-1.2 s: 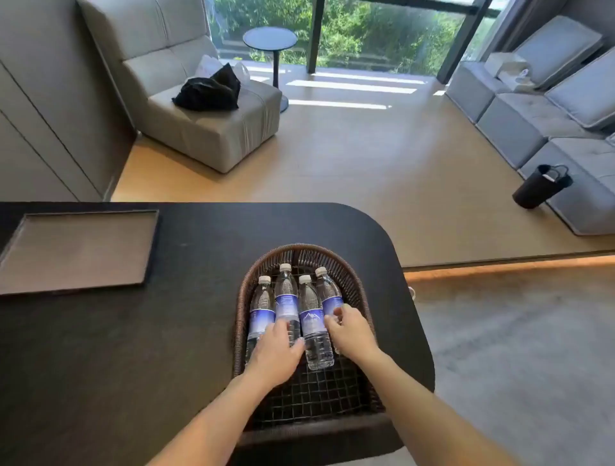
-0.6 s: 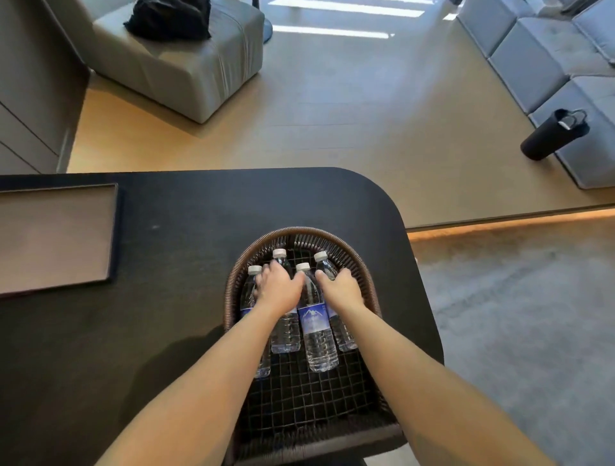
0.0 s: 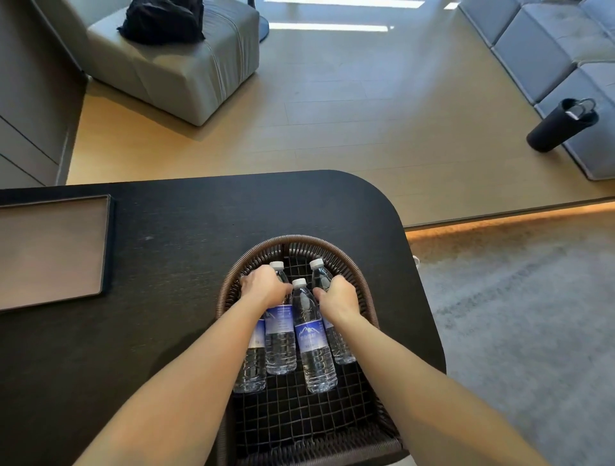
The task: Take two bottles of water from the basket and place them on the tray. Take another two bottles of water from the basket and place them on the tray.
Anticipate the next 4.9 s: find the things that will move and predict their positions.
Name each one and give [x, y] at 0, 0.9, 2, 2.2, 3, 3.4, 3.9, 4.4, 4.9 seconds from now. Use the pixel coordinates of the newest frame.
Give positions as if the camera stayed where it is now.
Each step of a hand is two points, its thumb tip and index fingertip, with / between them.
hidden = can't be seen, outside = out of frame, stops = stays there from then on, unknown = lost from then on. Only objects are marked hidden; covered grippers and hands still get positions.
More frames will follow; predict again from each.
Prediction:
clear water bottle with blue label: [280, 319] [275, 365] outside outside outside outside outside outside outside
clear water bottle with blue label: [331, 312] [340, 358] outside outside outside outside outside outside outside
left hand: [292, 285]/[277, 290] [293, 362]/[287, 329] outside outside outside outside outside outside [127, 444]/[133, 421]
right hand: [315, 289]/[327, 290] [324, 359]/[347, 323] outside outside outside outside outside outside/[45, 278] [238, 447]/[266, 408]

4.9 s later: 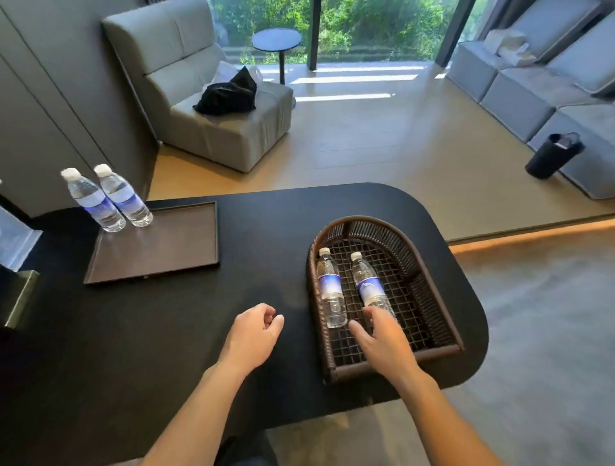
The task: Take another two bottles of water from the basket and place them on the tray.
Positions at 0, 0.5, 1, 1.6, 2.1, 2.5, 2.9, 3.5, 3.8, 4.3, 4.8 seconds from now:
clear water bottle with blue label: [331, 287] [331, 287] [331, 287] [353, 287] [360, 289] [346, 292] [228, 285] [87, 236] [75, 223] [83, 219] [85, 215]
clear water bottle with blue label: [371, 289] [371, 289] [371, 289] [385, 289] [396, 292] [393, 289] [286, 270] [135, 224] [116, 214] stops
left hand: [281, 315]/[276, 311] [358, 285]/[342, 291] [355, 274]/[327, 262] [362, 267]/[347, 267] [375, 284]/[362, 269] [365, 292]/[341, 263] [247, 287]/[223, 255] [98, 235]/[74, 219] [86, 222]/[62, 207] [92, 221]/[70, 205] [95, 217]/[73, 201]
right hand: [350, 322]/[362, 306] [375, 299]/[387, 298] [383, 286]/[391, 279] [372, 272]/[386, 273] [385, 289]/[393, 275] [381, 292]/[401, 263] [273, 275]/[294, 240] [122, 231]/[141, 205] [104, 220]/[120, 199] stops

